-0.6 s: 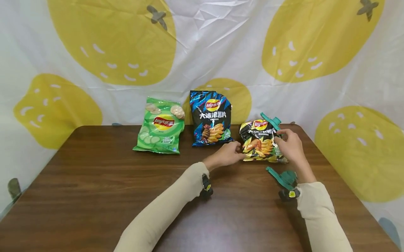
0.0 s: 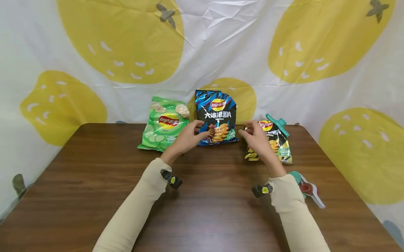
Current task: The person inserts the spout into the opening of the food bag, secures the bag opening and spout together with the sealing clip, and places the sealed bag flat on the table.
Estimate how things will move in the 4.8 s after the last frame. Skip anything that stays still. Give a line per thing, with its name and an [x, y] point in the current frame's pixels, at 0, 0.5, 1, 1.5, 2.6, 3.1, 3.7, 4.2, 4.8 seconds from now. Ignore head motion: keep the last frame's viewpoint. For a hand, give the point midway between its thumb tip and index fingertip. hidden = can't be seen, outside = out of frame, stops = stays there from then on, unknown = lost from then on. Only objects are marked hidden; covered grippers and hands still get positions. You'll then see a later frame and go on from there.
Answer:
blue chip bag: [216, 117] [212, 123] [213, 121] [215, 130] [205, 168] [204, 169] [204, 176] stops
teal sealing clip: [299, 183] [299, 183] [299, 183] [299, 183] [299, 183] [278, 181] [263, 193] [222, 216] [212, 202]
teal spout: [296, 176] [296, 176] [296, 176] [296, 176] [296, 176] [289, 179] [269, 180] [231, 198] [221, 185]
left hand: [209, 128] [202, 135] [204, 136] [203, 144] [196, 178] [196, 177] [186, 178] [215, 189] [206, 181]
right hand: [241, 127] [229, 134] [229, 136] [231, 145] [278, 164] [279, 175] [255, 174] [218, 192] [216, 183]

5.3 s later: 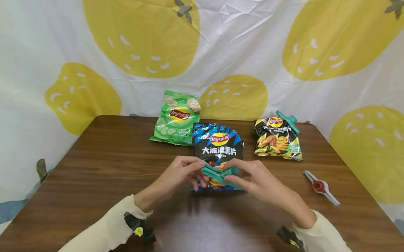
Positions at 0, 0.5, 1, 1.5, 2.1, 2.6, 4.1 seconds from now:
teal sealing clip: [219, 177] [216, 196] [229, 210] stops
teal spout: [230, 172] [231, 167] [209, 192] [198, 228] [220, 190] [242, 154] [240, 133]
left hand: [210, 164] [214, 177] [206, 197] [204, 197] [200, 180] [202, 146] [212, 120]
right hand: [225, 173] [228, 164] [224, 173] [201, 220] [218, 188] [244, 153] [240, 131]

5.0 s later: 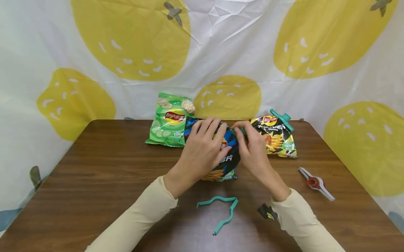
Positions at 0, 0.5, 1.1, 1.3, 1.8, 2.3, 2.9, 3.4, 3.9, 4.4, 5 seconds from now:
blue chip bag: [226, 154] [223, 161] [220, 163] [220, 163] [219, 166] [213, 169] [208, 170] [206, 168] [202, 166] [202, 168] [204, 170]
teal sealing clip: [227, 207] [227, 207] [227, 207] [227, 207] [227, 207] [227, 207] [227, 209] [232, 205] [242, 187] [233, 151] [222, 148]
teal spout: [239, 132] [236, 133] [230, 135] [228, 136] [228, 136] [223, 136] [222, 137] [219, 135] [215, 133] [217, 135] [224, 141]
left hand: [228, 134] [229, 140] [225, 137] [224, 138] [226, 138] [227, 134] [226, 137] [224, 135] [220, 133] [221, 135] [223, 142]
right hand: [235, 128] [231, 129] [226, 131] [225, 131] [225, 132] [230, 130] [230, 206] [236, 208] [247, 190] [235, 157] [221, 142]

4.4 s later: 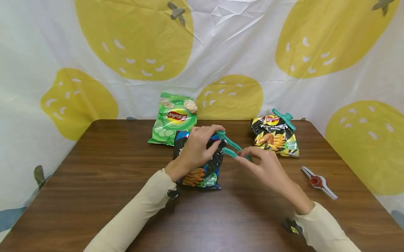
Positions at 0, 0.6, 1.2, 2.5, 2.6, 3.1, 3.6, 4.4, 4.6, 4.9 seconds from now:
teal sealing clip: [235, 150] [225, 147] [220, 142] [213, 146] [213, 146] [215, 144] [215, 146] [221, 148] [224, 149] [225, 152]
teal spout: [220, 135] [227, 141] [227, 140] [223, 146] [223, 146] [226, 146] [227, 148] [231, 147] stops
left hand: [223, 135] [226, 142] [217, 129] [212, 143] [212, 144] [215, 143] [215, 144] [198, 134] [199, 154] [200, 160]
right hand: [237, 157] [224, 142] [221, 140] [217, 145] [216, 145] [218, 144] [216, 145] [220, 146] [223, 147] [236, 165]

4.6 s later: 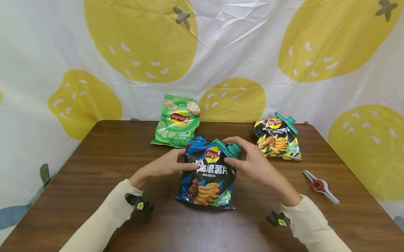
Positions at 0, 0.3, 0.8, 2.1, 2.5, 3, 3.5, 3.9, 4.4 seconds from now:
blue chip bag: [208, 173] [207, 176] [217, 151] [226, 128] [217, 128] stops
green chip bag: [177, 121] [177, 121] [177, 121] [177, 121] [177, 121] [177, 122] [175, 125] [175, 129] [175, 126]
teal sealing clip: [226, 150] [227, 154] [233, 132] [236, 118] stops
teal spout: [235, 148] [234, 150] [240, 128] [240, 115] stops
left hand: [201, 155] [202, 162] [205, 139] [216, 127] [207, 131] [179, 128] [164, 132] [166, 137] [167, 136]
right hand: [225, 149] [238, 167] [232, 160] [243, 132] [219, 124] [200, 129] [193, 135] [193, 138] [195, 133]

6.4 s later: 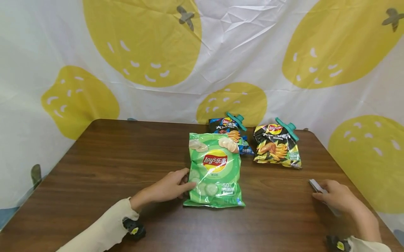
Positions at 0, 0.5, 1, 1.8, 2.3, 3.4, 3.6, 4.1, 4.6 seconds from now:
white sealing clip: [318, 188] [293, 182] [253, 188] [218, 195] [215, 196] [214, 195] [215, 195] [228, 221] [217, 215]
red spout: [306, 186] [301, 182] [261, 188] [225, 190] [223, 190] [223, 191] [223, 191] [227, 196] [225, 204]
left hand: [197, 180] [189, 176] [205, 182] [209, 192] [206, 195] [205, 189] [206, 193] [205, 223] [202, 221]
right hand: [309, 185] [284, 181] [248, 187] [219, 192] [220, 188] [221, 188] [221, 187] [225, 190] [222, 194]

